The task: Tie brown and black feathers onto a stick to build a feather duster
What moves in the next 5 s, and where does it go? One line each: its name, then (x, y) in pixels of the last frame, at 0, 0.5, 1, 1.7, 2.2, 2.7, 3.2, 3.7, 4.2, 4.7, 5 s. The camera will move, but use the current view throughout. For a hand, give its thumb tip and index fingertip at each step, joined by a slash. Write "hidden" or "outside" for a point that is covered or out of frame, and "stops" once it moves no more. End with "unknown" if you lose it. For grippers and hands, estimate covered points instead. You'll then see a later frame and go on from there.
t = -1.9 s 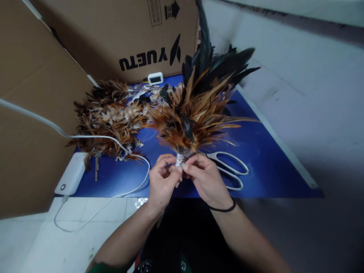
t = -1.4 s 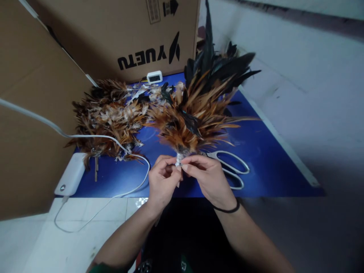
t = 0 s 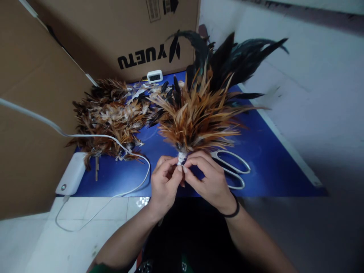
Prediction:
brown and black feather duster: (196, 114) (197, 110) (197, 108) (199, 109) (201, 113) (201, 115) (196, 122) (172, 113) (156, 80) (177, 23) (189, 28)
large silver scissors: (224, 163) (224, 163) (224, 163) (224, 163) (224, 163) (224, 163) (224, 163) (211, 159) (216, 157) (217, 155) (214, 154)
left hand: (182, 167)/(184, 161) (179, 167)/(182, 161) (178, 168)/(181, 159) (179, 167)/(182, 161) (181, 165)/(183, 161) (182, 167)/(185, 163) (178, 162)/(182, 163) (166, 152)/(165, 155) (154, 131)/(153, 132) (171, 107)/(171, 109) (175, 116)/(176, 119)
right hand: (187, 169)/(185, 170) (185, 169)/(185, 173) (183, 167)/(179, 167) (184, 167)/(183, 168) (192, 163)/(189, 162) (196, 157)/(191, 162) (193, 156)/(189, 159) (220, 166)/(221, 157) (229, 170)/(223, 157) (210, 176)/(210, 142) (203, 172)/(210, 140)

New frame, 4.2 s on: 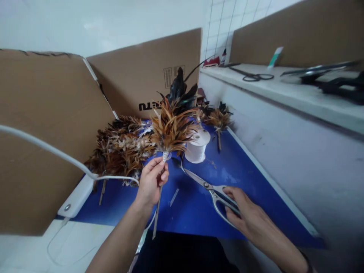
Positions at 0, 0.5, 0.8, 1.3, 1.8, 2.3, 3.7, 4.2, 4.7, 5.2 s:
brown and black feather duster: (171, 129) (187, 111) (193, 114) (202, 122) (202, 125) (199, 128) (158, 133) (162, 146) (164, 152) (164, 153)
large silver scissors: (214, 190) (213, 187) (211, 186) (213, 187) (212, 189) (208, 192) (271, 167) (279, 160) (288, 163) (287, 177)
left hand: (167, 162)/(165, 162) (181, 149)/(180, 149) (183, 154)/(183, 156) (190, 162)/(189, 162) (189, 164)/(187, 165) (186, 166)/(184, 169) (150, 170)/(148, 162) (144, 178)/(144, 171) (144, 180)/(147, 175) (145, 181)/(146, 175)
right hand: (227, 205)/(221, 193) (209, 208)/(209, 177) (204, 204)/(208, 174) (204, 197)/(209, 174) (205, 193)/(207, 179) (200, 205)/(202, 178) (246, 178)/(258, 154) (252, 168)/(259, 145) (262, 169)/(253, 153) (259, 183)/(247, 169)

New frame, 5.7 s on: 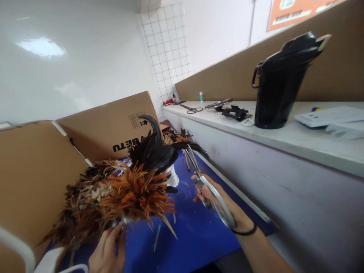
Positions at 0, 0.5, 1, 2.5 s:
large silver scissors: (201, 194) (199, 204) (195, 207) (203, 182)

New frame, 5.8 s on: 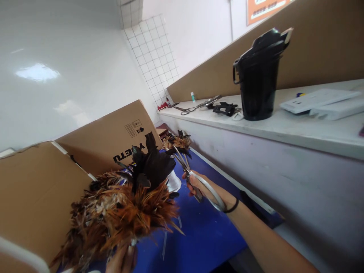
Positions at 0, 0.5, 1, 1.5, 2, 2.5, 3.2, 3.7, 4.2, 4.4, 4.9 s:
brown and black feather duster: hidden hidden (139, 203) (125, 192) (128, 188) (122, 187) (116, 175) (117, 172) (109, 173) (108, 173) (115, 160)
large silver scissors: (192, 176) (196, 173) (197, 174) (213, 218) (191, 193) (201, 195) (201, 200) (204, 198) stops
right hand: (190, 175)/(185, 181) (188, 175)/(193, 181) (196, 172)/(191, 178) (207, 228)/(217, 224) (187, 204)/(185, 195) (199, 200)/(200, 191) (198, 208)/(199, 197) (208, 203)/(206, 191) (159, 224)/(157, 224) (128, 235)/(127, 238) (121, 217)/(122, 218)

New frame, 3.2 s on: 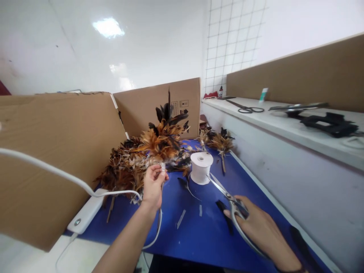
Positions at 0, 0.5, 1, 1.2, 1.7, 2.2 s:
brown and black feather duster: (162, 141) (162, 139) (157, 137) (155, 136) (165, 128) (159, 128)
left hand: (166, 171)/(160, 168) (165, 167)/(156, 162) (161, 164)/(152, 161) (159, 167)/(150, 162) (148, 178)/(146, 173) (105, 195)/(103, 192)
right hand: (229, 209)/(232, 200) (237, 210)/(239, 198) (189, 200)/(184, 199) (158, 192)/(155, 194) (156, 177)/(154, 177) (162, 172)/(160, 172)

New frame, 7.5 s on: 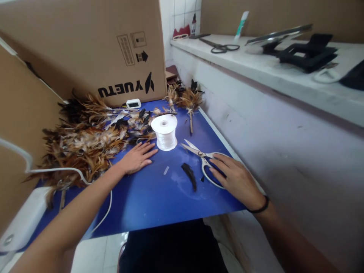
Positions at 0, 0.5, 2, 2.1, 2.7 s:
black feather clipping: (189, 175) (191, 175) (210, 181) hidden hidden
long clear tape strip: (146, 194) (146, 194) (126, 162) (127, 158) hidden
left hand: (151, 162)/(158, 151) (156, 159)/(157, 150) (131, 189)/(136, 173) (133, 179)/(136, 166) (108, 188)/(112, 179)
right hand: (212, 168)/(209, 161) (198, 186)/(192, 171) (216, 177)/(201, 169) (208, 156)/(197, 150) (133, 159)/(128, 159)

